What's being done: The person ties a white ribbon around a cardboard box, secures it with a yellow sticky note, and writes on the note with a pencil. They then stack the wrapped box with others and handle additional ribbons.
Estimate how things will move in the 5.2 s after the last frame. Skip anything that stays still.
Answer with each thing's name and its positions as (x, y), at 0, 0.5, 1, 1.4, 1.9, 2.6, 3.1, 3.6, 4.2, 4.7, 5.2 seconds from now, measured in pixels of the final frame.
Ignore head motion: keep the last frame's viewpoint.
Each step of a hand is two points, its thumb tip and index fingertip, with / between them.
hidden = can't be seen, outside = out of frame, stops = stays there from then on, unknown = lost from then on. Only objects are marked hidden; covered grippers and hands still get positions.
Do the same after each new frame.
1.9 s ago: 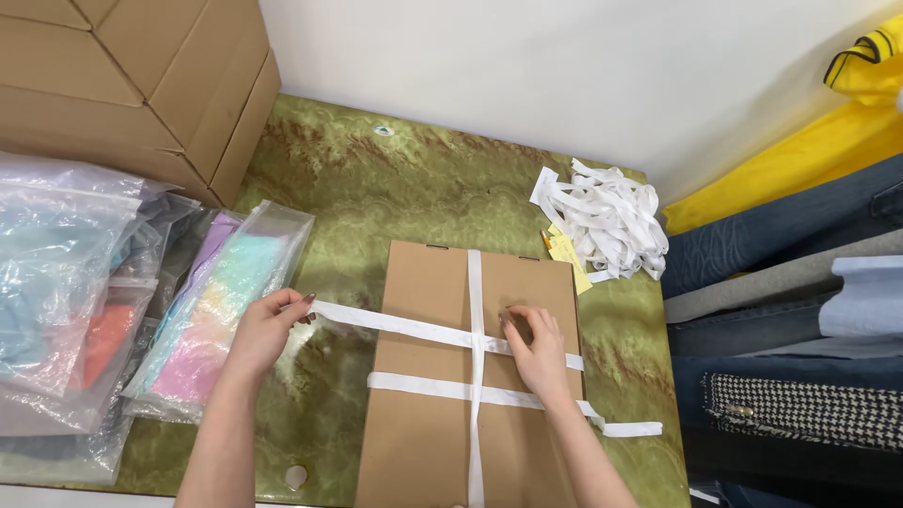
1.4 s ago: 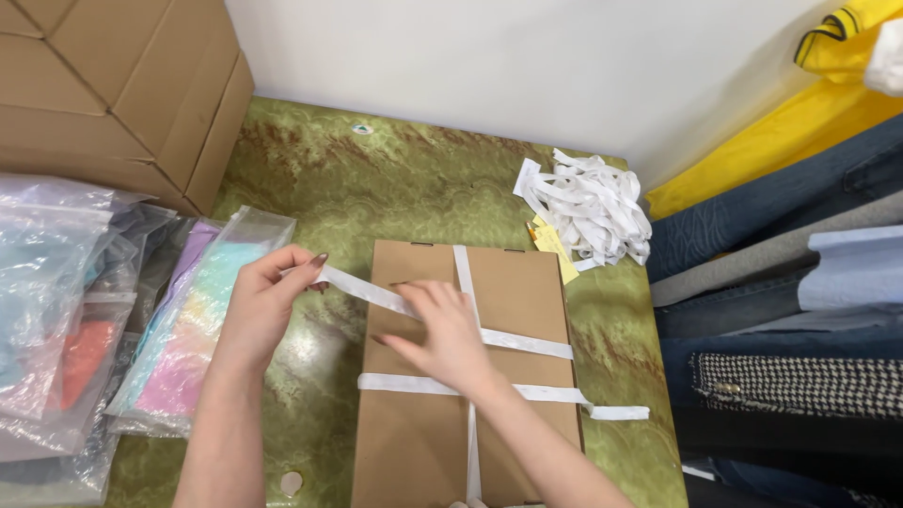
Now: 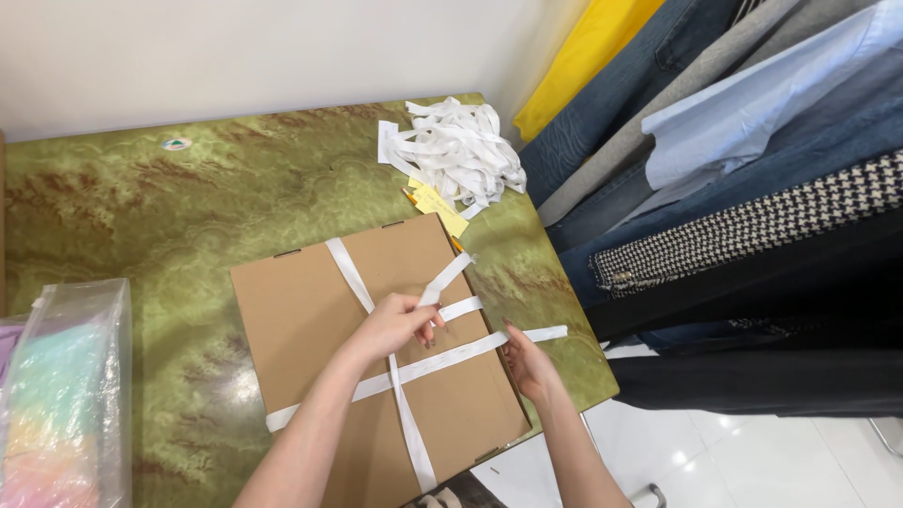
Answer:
white ribbon: (395, 353) (403, 350) (399, 345) (410, 330) (410, 327) (411, 330) (415, 327) (416, 327) (414, 325) (401, 342) (383, 347)
left hand: (437, 316)/(443, 330) (434, 331)/(445, 323) (436, 312)/(445, 317) (426, 306)/(436, 316) (409, 311)/(416, 305) (395, 337)/(402, 313) (396, 321)/(400, 323) (404, 329)/(402, 331) (410, 351)/(403, 362) (393, 379)/(391, 384) (290, 506)/outside
right hand: (507, 323)/(499, 335) (517, 266)/(525, 282) (392, 285)/(400, 284) (443, 329)/(423, 290) (434, 309)/(430, 307) (425, 311)/(418, 305) (444, 294)/(456, 303) (445, 301)/(443, 302) (442, 273)/(441, 275) (432, 278)/(430, 273) (464, 213)/(468, 216)

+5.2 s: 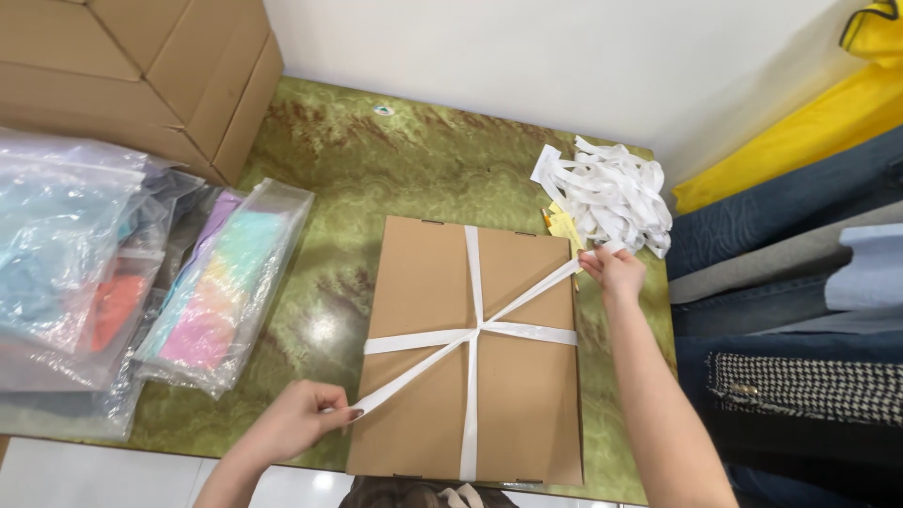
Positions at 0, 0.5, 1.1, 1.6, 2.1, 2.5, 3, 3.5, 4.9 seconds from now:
left hand: (360, 413)/(332, 430) (374, 377)/(359, 399) (430, 330)/(424, 344) (473, 346)/(473, 301) (498, 326)/(497, 335) (503, 294)/(493, 329) (495, 299)/(498, 335) (493, 292)/(511, 322) (489, 304)/(507, 307)
right hand: (596, 248)/(599, 252) (532, 253)/(561, 209) (472, 316)/(465, 313) (501, 304)/(494, 305) (534, 314)/(519, 280) (516, 323)/(524, 317) (516, 293)/(518, 302) (492, 315)/(492, 327) (485, 316)/(491, 330)

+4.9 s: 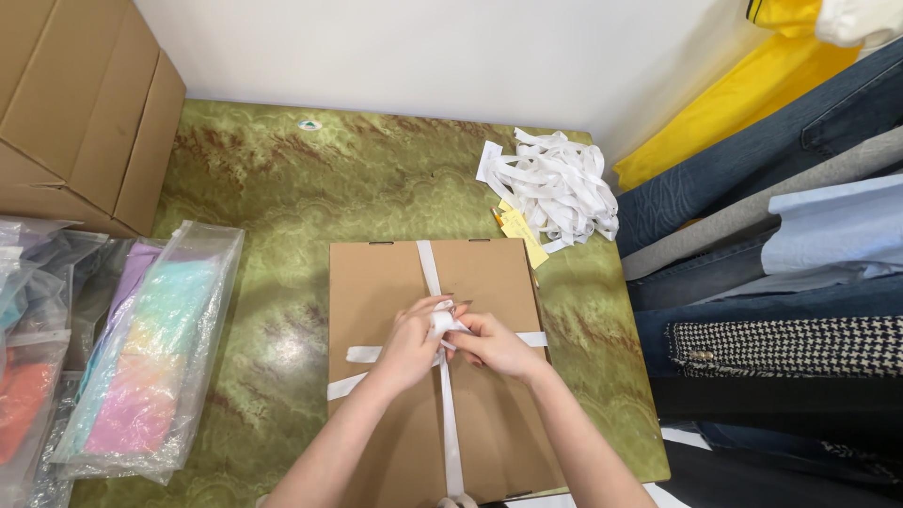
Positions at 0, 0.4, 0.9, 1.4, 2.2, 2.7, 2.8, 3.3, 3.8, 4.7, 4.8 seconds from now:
flat brown cardboard box: (442, 365) (442, 365) (442, 365) (442, 365) (442, 365) (442, 365) (442, 365) (442, 365) (442, 365) (381, 379) (380, 380)
white ribbon: (443, 334) (447, 337) (445, 337) (443, 340) (444, 341) (444, 348) (442, 348) (442, 348) (418, 346) stops
left hand: (447, 325)/(465, 324) (434, 323)/(441, 325) (440, 335)/(429, 341) (442, 355)/(431, 348) (443, 343)/(438, 350) (445, 336)/(439, 354) (443, 339)/(443, 350) (388, 331)/(390, 346) (342, 286)/(335, 283) (275, 302)/(261, 283) (266, 310)/(254, 291)
right hand: (444, 337)/(452, 351) (441, 357)/(450, 320) (460, 321)/(455, 330) (451, 320)/(450, 330) (442, 320)/(439, 325) (461, 326)/(466, 330) (446, 360)/(454, 362) (499, 359)/(506, 374) (527, 347)/(548, 331) (483, 348)/(486, 346) (482, 355)/(491, 338)

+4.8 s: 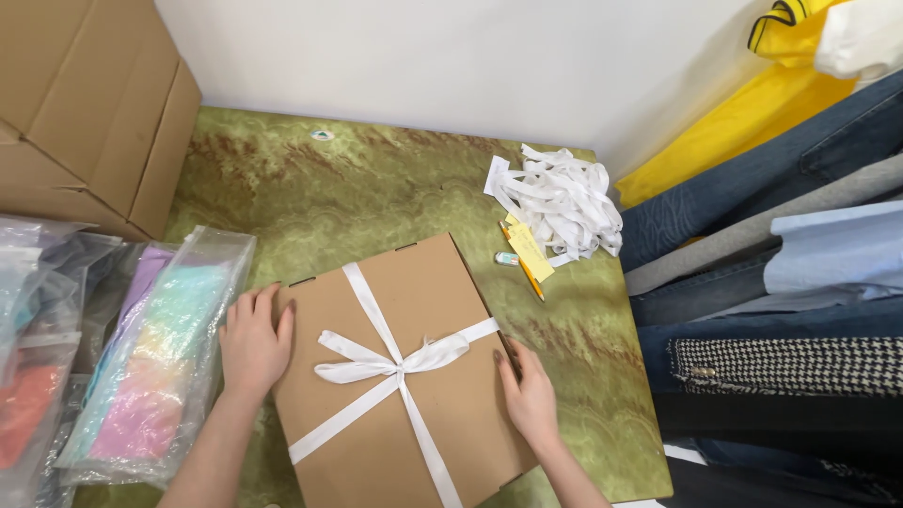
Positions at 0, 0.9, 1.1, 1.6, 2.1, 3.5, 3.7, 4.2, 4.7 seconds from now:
flat brown cardboard box: (402, 378) (412, 356) (422, 350) (436, 366) stops
yellow sticky note: (529, 251) (529, 251) (529, 251) (529, 251) (529, 251) (547, 232) (518, 278) (489, 275) (487, 270)
left hand: (290, 307)/(277, 288) (288, 349)/(255, 337) (296, 382)/(266, 398) (316, 336)/(292, 358) (388, 263)/(377, 244) (373, 272)/(359, 252) (408, 277)/(401, 249) (472, 315)/(476, 283) (472, 316)/(470, 288)
right hand: (501, 357)/(507, 341) (552, 324)/(558, 316) (541, 292)/(558, 280) (551, 260)/(555, 263) (546, 281)/(552, 275) (577, 250)/(577, 254) (551, 271)/(548, 280) (513, 238)/(514, 237) (515, 253)/(514, 245)

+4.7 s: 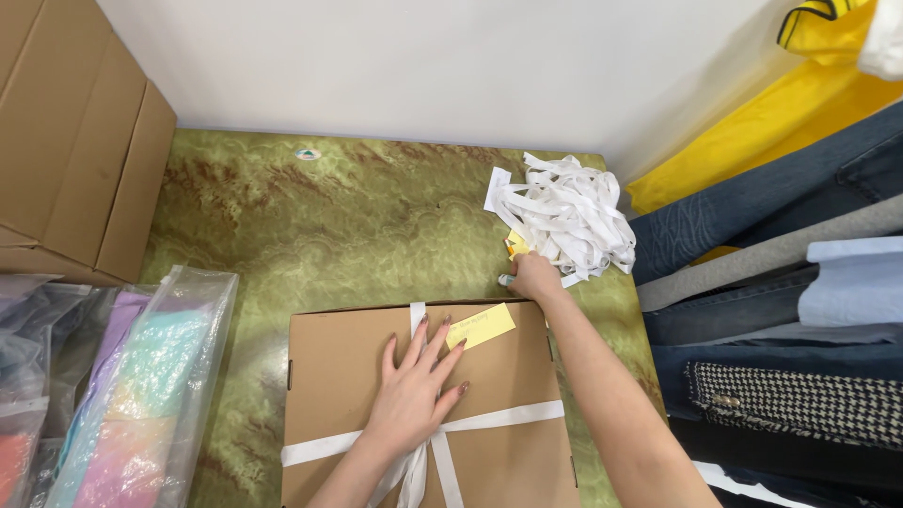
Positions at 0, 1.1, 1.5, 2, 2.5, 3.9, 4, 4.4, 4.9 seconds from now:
yellow sticky note: (480, 327) (476, 330) (475, 332) (466, 338) stops
orange pencil: hidden (517, 281) (579, 264) (538, 334) stops
right hand: (514, 285)/(514, 276) (551, 320)/(551, 321) (562, 311)/(568, 311) (481, 314)/(475, 314) (476, 312)/(487, 344) (474, 313)/(497, 345) stops

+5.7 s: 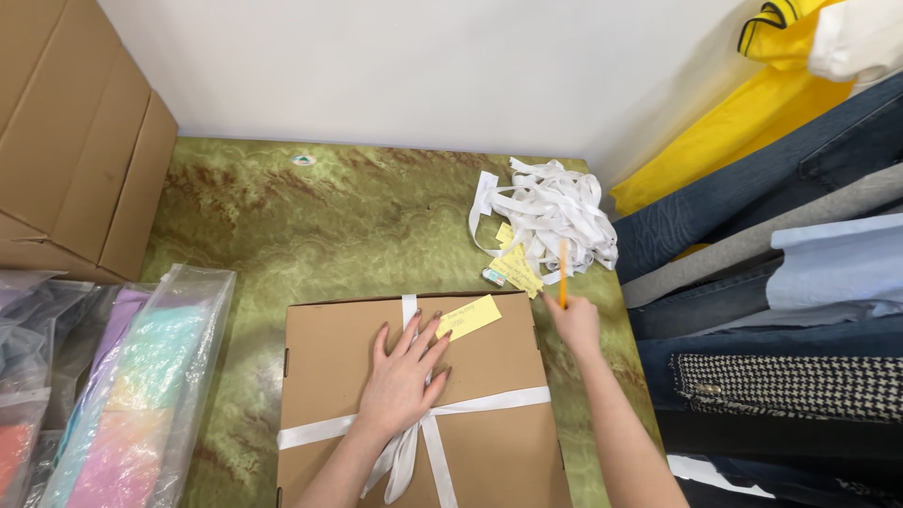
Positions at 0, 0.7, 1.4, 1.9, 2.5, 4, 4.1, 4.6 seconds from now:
flat brown cardboard box: (418, 411) (418, 411) (418, 411) (418, 411) (418, 411) (409, 403) (405, 395) (384, 300)
yellow sticky note: (468, 317) (468, 318) (467, 316) (476, 332) (483, 399) (464, 382) stops
orange pencil: (563, 275) (553, 287) (541, 302) stops
left hand: (446, 369)/(448, 341) (446, 369)/(447, 339) (452, 367)/(454, 335) (450, 369)/(453, 334) (443, 362)/(430, 316) (274, 452)/(274, 439) (266, 443)/(270, 428) (228, 340)/(233, 320)
right hand: (542, 295)/(561, 321) (500, 298)/(501, 285) (476, 322)/(472, 296) (480, 333)/(483, 321) (492, 389)/(489, 391) (529, 427)/(536, 411) (531, 420)/(549, 402) (507, 318)/(521, 298)

